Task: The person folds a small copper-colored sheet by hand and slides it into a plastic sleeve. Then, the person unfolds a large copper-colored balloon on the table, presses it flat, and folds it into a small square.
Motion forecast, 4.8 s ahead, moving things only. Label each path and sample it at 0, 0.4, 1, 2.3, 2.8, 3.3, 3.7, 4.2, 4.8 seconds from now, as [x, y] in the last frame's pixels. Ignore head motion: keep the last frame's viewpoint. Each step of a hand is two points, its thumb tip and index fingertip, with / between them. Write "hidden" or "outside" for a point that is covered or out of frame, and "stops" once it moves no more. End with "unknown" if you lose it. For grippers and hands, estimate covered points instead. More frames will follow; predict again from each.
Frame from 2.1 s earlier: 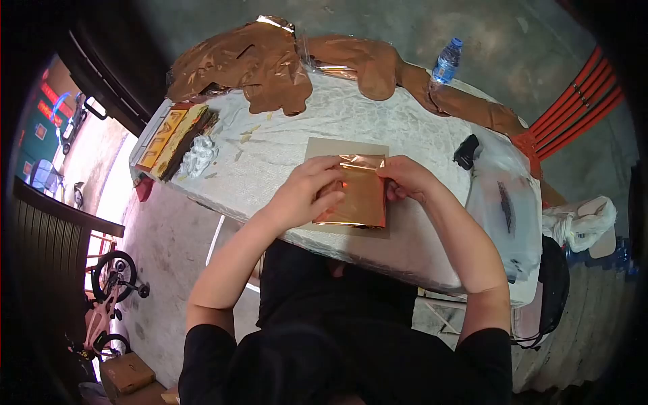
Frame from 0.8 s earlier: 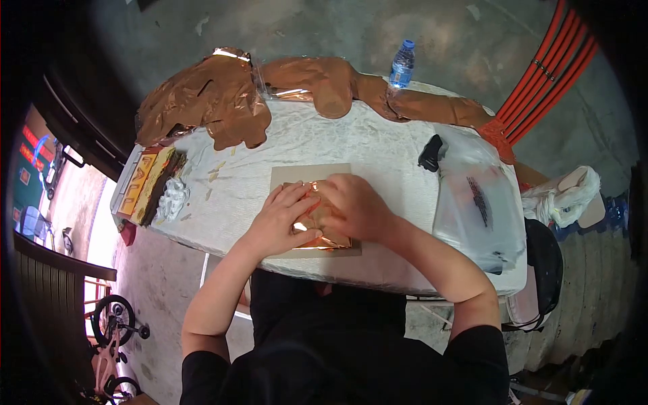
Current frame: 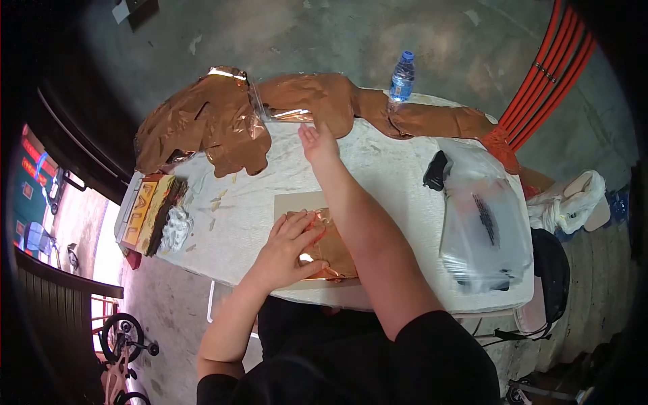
folded copper foil sheet: [323, 245] [323, 243] [322, 244] [330, 240] [344, 235] [340, 236] [342, 238] stops
cardboard backing card: [318, 240] [318, 240] [318, 240] [318, 240] [340, 236] stops
left hand: [323, 265]/[321, 229] [321, 265]/[322, 228] [319, 263]/[320, 227] [320, 266]/[304, 215] [335, 256]/[328, 206] [297, 258]/[303, 229] [310, 270]/[307, 241] [353, 276]/[359, 264] [365, 276]/[362, 269]
right hand: [322, 119]/[313, 125] [331, 131]/[322, 132] [327, 188]/[331, 184] [361, 245]/[367, 196] [352, 238]/[354, 206] [348, 239]/[354, 207] unknown

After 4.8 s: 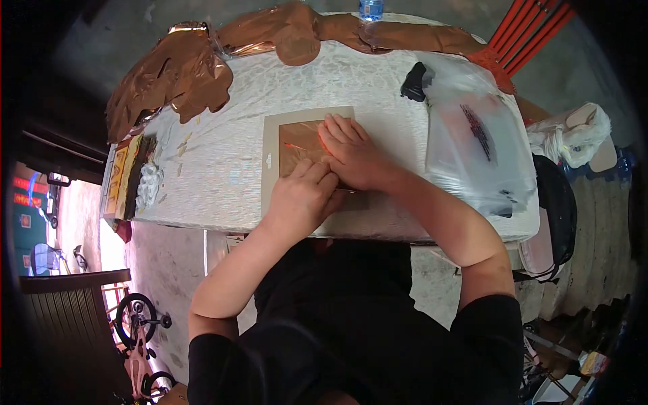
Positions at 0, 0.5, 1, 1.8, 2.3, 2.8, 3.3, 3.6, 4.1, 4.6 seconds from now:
left hand: [338, 196]/[332, 186] [343, 189]/[336, 186] [327, 197]/[329, 190] [331, 188]/[329, 175] [326, 192]/[328, 183] [300, 208]/[306, 197] [318, 200]/[321, 184] [325, 196]/[328, 183] [326, 191]/[329, 179] [322, 197]/[329, 184]

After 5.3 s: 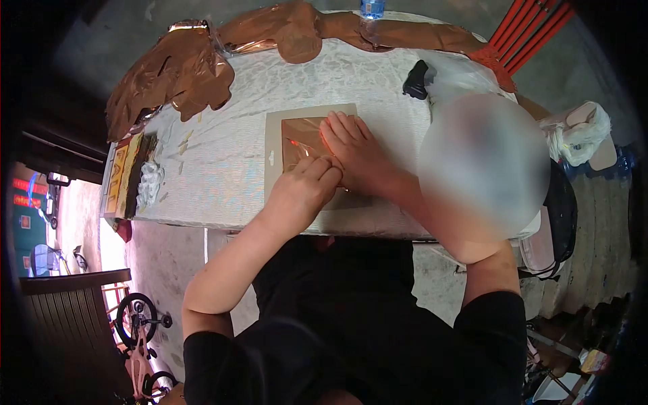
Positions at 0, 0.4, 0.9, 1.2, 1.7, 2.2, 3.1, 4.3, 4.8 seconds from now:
folded copper foil sheet: [316, 155] [316, 155] [317, 155] [315, 156] [322, 154] [345, 156] [345, 156] hidden [342, 157]
cardboard backing card: [314, 156] [314, 156] [314, 159] [314, 158] [315, 158] hidden hidden hidden [338, 159]
left hand: [334, 188]/[335, 177] [312, 202]/[328, 189] [281, 170]/[280, 152] [310, 191]/[302, 130] [309, 192]/[303, 129] unknown
right hand: [328, 158]/[326, 123] [325, 159]/[327, 122] [325, 163]/[324, 125] [325, 164]/[326, 125] [374, 127]/[368, 109] [388, 172]/[379, 143] [399, 202]/[385, 192] [372, 148]/[366, 132] [343, 168]/[347, 122]

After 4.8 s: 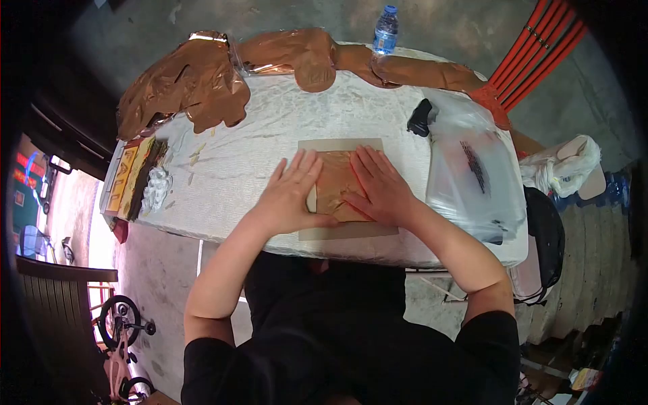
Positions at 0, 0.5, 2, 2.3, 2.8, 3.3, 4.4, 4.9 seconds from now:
folded copper foil sheet: [348, 186] [348, 186] [349, 184] [352, 187] [347, 184] [346, 185] [346, 183] [321, 177]
cardboard backing card: [345, 188] [345, 189] [345, 184] [347, 187] [345, 188] [344, 186] [343, 181] [317, 181]
clear plastic sleeve with printed warning: hidden hidden [477, 179] [452, 179] [249, 169] [237, 188] [238, 182] [230, 186]
left hand: [331, 223]/[317, 159] [311, 209]/[313, 176] [436, 184]/[433, 177] [425, 149]/[432, 145] [213, 206]/[219, 194] [277, 198]/[274, 175] [309, 177]/[295, 188] [267, 175]/[259, 168]
right hand: [348, 197]/[356, 154] [347, 198]/[355, 154] [340, 199]/[352, 153] [346, 203]/[349, 158] [345, 200]/[355, 155] [346, 197]/[356, 153] [345, 197]/[354, 151] [318, 192]/[331, 147]

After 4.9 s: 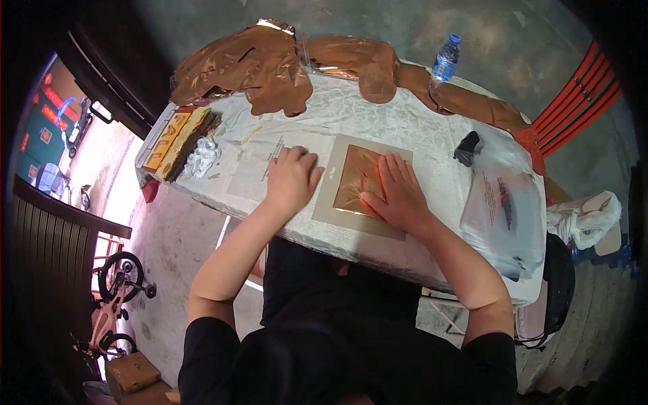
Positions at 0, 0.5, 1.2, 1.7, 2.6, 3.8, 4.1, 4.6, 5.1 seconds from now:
folded copper foil sheet: [370, 183] hidden hidden [367, 184] [361, 185] [366, 186] [366, 185] [358, 184] [340, 181]
cardboard backing card: [366, 186] hidden hidden [365, 185] [363, 186] [365, 187] [364, 185] [357, 184] [341, 181]
clear plastic sleeve with printed warning: [281, 172] [283, 171] [287, 169] [288, 171] [297, 179] [308, 175] stops
left hand: [320, 170]/[313, 161] [321, 169]/[316, 161] [320, 166]/[313, 166] [322, 176]/[318, 173] [336, 178]/[332, 174] [337, 205]/[343, 162] [340, 199]/[345, 159] [347, 200]/[350, 157] [352, 203]/[354, 159]

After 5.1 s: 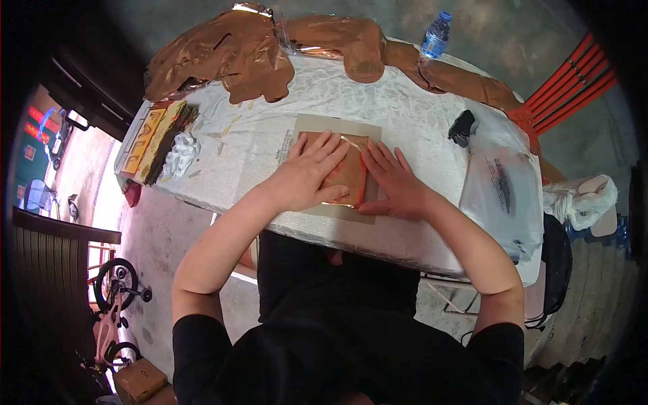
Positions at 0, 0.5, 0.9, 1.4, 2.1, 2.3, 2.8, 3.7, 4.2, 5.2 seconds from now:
folded copper foil sheet: [330, 168] [306, 163] [311, 168] [319, 165] [314, 160] [314, 160] stops
cardboard backing card: [331, 168] [311, 164] [309, 168] [315, 166] [312, 160] [312, 160] stops
clear plastic sleeve with printed warning: [297, 162] [300, 162] [306, 167] [313, 165] [312, 159] [312, 159] stops
left hand: [344, 192]/[344, 144] [339, 184]/[339, 138] [327, 211]/[327, 163] [326, 212]/[325, 170] [317, 201]/[323, 164] [316, 202]/[321, 168] [314, 194]/[319, 169] [317, 201]/[317, 176] [338, 233]/[338, 209] [344, 226]/[336, 194]
right hand: [361, 212]/[367, 150] [333, 205]/[343, 145] [349, 183]/[354, 140] [374, 184]/[373, 149] [373, 182]/[374, 164] [374, 184]/[374, 169] [366, 188]/[362, 172] [350, 188]/[355, 183] [352, 185]/[350, 177] [349, 185]/[350, 173]

